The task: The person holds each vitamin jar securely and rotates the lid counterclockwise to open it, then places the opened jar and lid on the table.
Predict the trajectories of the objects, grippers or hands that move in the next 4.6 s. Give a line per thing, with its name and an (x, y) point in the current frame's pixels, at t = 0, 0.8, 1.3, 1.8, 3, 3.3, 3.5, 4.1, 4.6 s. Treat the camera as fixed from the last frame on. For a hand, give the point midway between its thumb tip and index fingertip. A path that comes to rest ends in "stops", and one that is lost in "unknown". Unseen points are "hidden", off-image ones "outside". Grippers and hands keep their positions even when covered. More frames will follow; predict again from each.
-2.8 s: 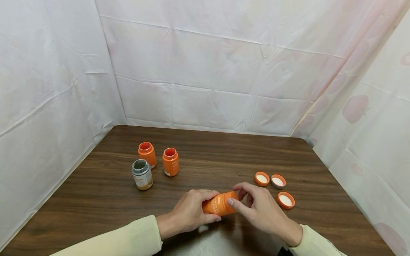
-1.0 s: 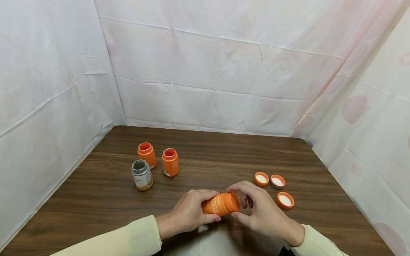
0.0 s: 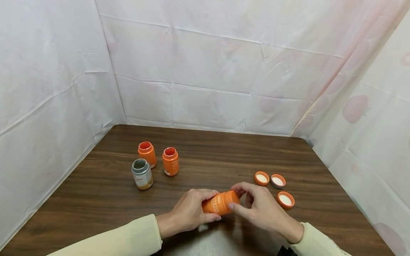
orange jar lid: (233, 200) (233, 201) (233, 200) (233, 200) (238, 199) (241, 199) (242, 199) (246, 195) (249, 196)
right hand: (228, 201) (232, 205) (230, 198) (231, 200) (236, 202) (239, 203) (241, 203) (244, 199) (248, 200)

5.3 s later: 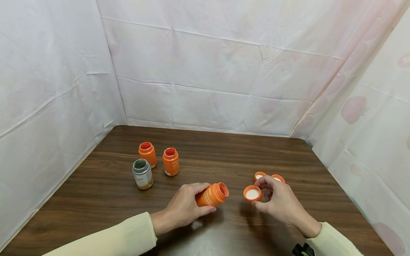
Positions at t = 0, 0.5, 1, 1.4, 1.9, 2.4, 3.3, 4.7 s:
orange vitamin jar: (212, 196) (207, 193) (203, 190) (200, 188) (198, 188) (195, 187) (175, 177) (168, 176)
orange jar lid: (252, 193) (257, 190) (261, 188) (263, 190) (264, 193) stops
left hand: (214, 200) (210, 196) (205, 193) (202, 193) (200, 192) (197, 191) (176, 179) unknown
right hand: (254, 198) (259, 193) (263, 191) (265, 193) (266, 196) (267, 197) (259, 191) unknown

